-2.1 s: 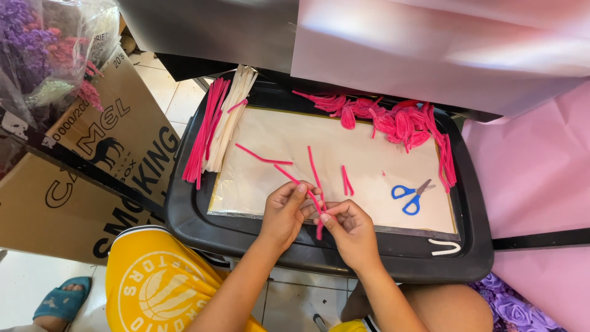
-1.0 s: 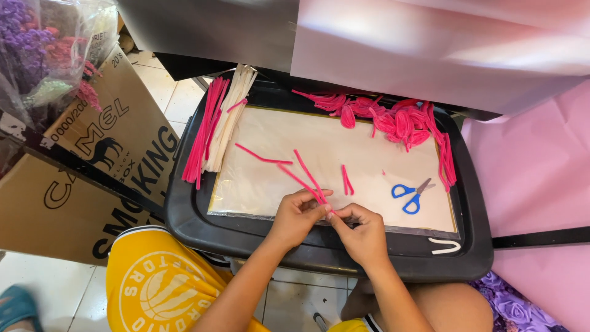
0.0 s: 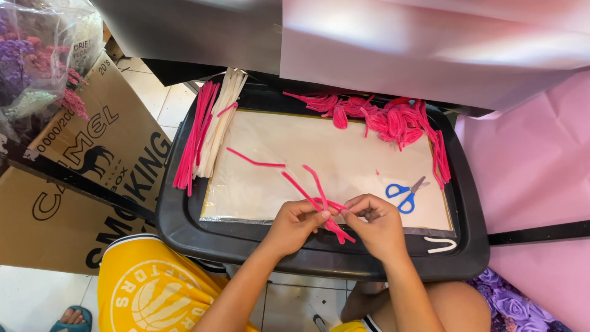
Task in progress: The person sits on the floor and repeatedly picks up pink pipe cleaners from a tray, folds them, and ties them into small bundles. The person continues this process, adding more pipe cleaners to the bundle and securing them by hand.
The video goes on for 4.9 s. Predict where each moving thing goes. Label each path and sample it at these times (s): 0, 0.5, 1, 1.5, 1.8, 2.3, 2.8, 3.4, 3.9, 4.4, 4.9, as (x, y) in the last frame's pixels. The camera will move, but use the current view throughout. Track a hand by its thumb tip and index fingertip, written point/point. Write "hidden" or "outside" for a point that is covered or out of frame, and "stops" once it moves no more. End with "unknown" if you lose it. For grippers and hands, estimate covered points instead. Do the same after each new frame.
pink pipe cleaner bundle: (325, 214) (320, 213) (330, 225) (323, 214) (324, 215) (329, 212) (324, 209) (320, 206) (324, 209) (314, 200) (312, 199)
short folded pink pipe cleaner: (333, 205) (334, 207) (342, 228) (340, 214) (332, 213) hidden hidden hidden hidden hidden hidden
left hand: (331, 214)/(335, 208) (325, 207)/(328, 203) (337, 225)/(341, 220) (322, 206)/(332, 205) (323, 204)/(333, 213) (326, 209)/(336, 209) (319, 203)/(330, 200) (317, 198)/(321, 206) (321, 203)/(324, 210) (312, 197)/(314, 201) (310, 196)/(312, 200)
right hand: (342, 215)/(349, 213) (340, 223)/(338, 209) (338, 214)/(335, 211) (349, 211)/(350, 209) (333, 213)/(333, 213) (338, 211)/(337, 197) (332, 215)/(323, 209) (333, 216)/(329, 209) (340, 214)/(335, 211) (332, 210)/(340, 205) (331, 209)/(334, 207)

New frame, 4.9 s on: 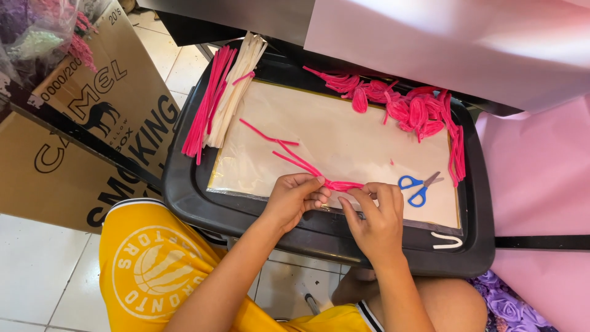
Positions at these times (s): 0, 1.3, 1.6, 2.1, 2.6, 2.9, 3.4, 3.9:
pink pipe cleaner bundle: (325, 183) (329, 186) (334, 189) (340, 189) (339, 193) (329, 190) (329, 192) (332, 196)
left hand: (323, 180)/(324, 184) (323, 180)/(325, 187) (328, 183)/(331, 190) (341, 189)/(344, 191) (340, 195)/(338, 195) (326, 182)/(328, 187) (328, 184)/(329, 192) (332, 186)/(330, 198)
right hand: (345, 195)/(349, 194) (345, 200)/(347, 193) (343, 196)/(340, 193) (344, 196)/(342, 193) (335, 201)/(335, 198) (337, 203)/(338, 197) (340, 208)/(339, 202) (340, 215)/(357, 213)

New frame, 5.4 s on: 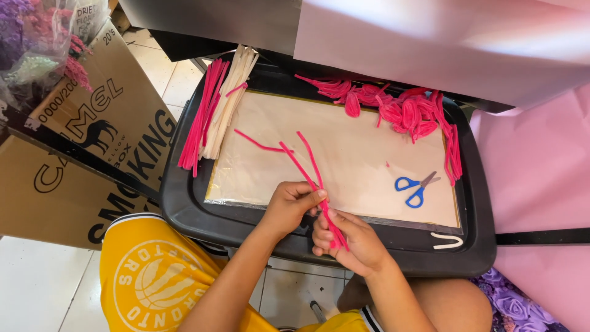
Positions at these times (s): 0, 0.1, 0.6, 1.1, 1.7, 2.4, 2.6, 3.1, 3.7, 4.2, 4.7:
pink pipe cleaner bundle: (324, 205) (323, 203) (317, 200) (324, 200) (326, 201) (327, 197) (328, 202) (329, 203) (335, 212) (331, 205) (332, 204)
left hand: (326, 193)/(321, 207) (325, 191)/(319, 207) (315, 182)/(319, 197) (326, 193)/(328, 191) (330, 198)/(330, 197) (335, 203)/(334, 196) (333, 208)/(335, 200) (331, 202)/(330, 201) (336, 207)/(334, 206) (336, 206)/(336, 208) (336, 201)/(331, 208)
right hand: (329, 211)/(324, 227) (328, 210)/(333, 229) (324, 205)/(329, 231) (332, 202)/(326, 223) (324, 208)/(325, 207) (334, 208)/(332, 204) (332, 212)/(328, 211) (331, 219)/(338, 205) (338, 214)/(338, 225) (336, 213)/(329, 217) (338, 210)/(328, 213)

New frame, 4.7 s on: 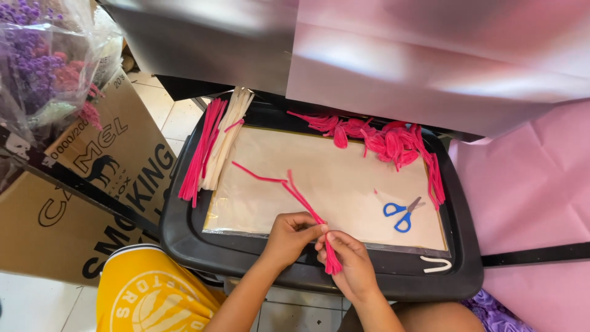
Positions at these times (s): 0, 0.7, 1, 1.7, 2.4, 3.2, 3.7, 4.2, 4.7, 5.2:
pink pipe cleaner bundle: (324, 231) (334, 238) (326, 234) (332, 233) (333, 237) (336, 233) (334, 234) (333, 237) (329, 232) (333, 243)
left hand: (328, 228)/(323, 235) (338, 240)/(337, 245) (329, 227)/(328, 230) (332, 235)/(335, 231) (328, 246)/(329, 230) (335, 246)/(338, 246) (336, 249)/(339, 250) (340, 249)/(344, 252) (332, 239)/(340, 246) (337, 251)/(343, 258)
right hand: (330, 237)/(321, 240) (339, 233)/(341, 236) (338, 233)/(337, 237) (329, 241)/(330, 245) (331, 241)/(333, 242) (336, 231)/(334, 229) (335, 235)/(332, 237) (335, 231)/(334, 239) (400, 215)/(374, 211) (403, 258)/(350, 245)

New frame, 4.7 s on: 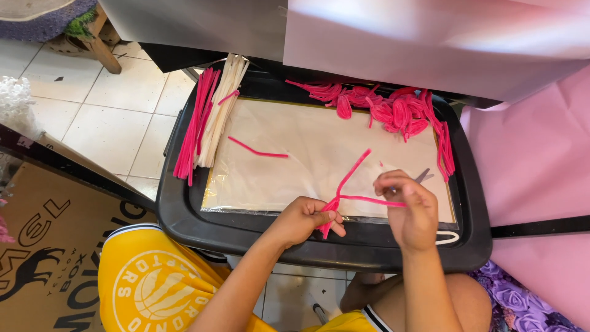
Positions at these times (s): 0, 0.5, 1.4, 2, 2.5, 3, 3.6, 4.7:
pink pipe cleaner bundle: (333, 206) (337, 218) (337, 225) (342, 219) (351, 211) (343, 218) (337, 215) (336, 215)
left hand: (337, 213)/(344, 220) (341, 226)/(348, 233) (346, 227)/(346, 239) (333, 230)/(356, 220) (342, 225)/(345, 217) (347, 234)/(353, 228) (345, 223)/(354, 229) (341, 229)/(350, 237)
right hand: (409, 187)/(381, 183) (412, 232)/(355, 220) (340, 223)/(334, 214) (347, 210)/(343, 205) (359, 204)/(356, 197) (347, 211)/(342, 205) (338, 208)/(334, 204) (343, 207)/(341, 211)

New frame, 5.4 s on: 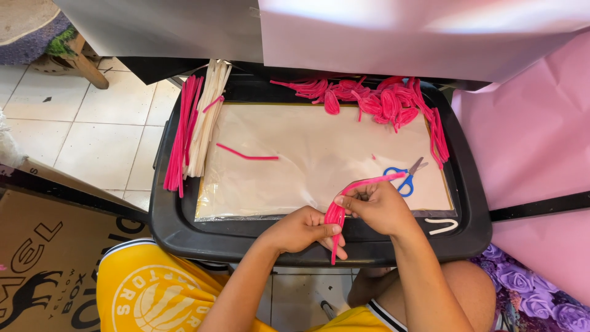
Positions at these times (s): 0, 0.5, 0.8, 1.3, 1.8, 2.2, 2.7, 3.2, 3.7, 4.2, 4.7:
pink pipe cleaner bundle: (336, 212) (335, 215) (330, 211) (329, 209) (326, 202) (325, 197) (325, 198) (332, 216) (345, 183) (321, 179) (301, 183)
left hand: (340, 230)/(345, 243) (344, 230)/(350, 235) (335, 227)/(346, 231) (336, 221)/(343, 237) (332, 208)/(335, 224) (328, 204)/(333, 217) (329, 208)/(335, 220) (333, 227)/(337, 238) (290, 176)/(328, 189) (329, 197)/(333, 176) (309, 186)/(329, 179)
right hand: (338, 202)/(338, 206) (336, 209)/(336, 213) (331, 199)/(331, 203) (332, 199)/(332, 202) (329, 197)/(329, 199) (328, 184)/(326, 179) (328, 180)/(331, 177) (343, 214)/(334, 211) (360, 188)/(362, 180) (333, 187)/(335, 181) (309, 203)/(311, 198)

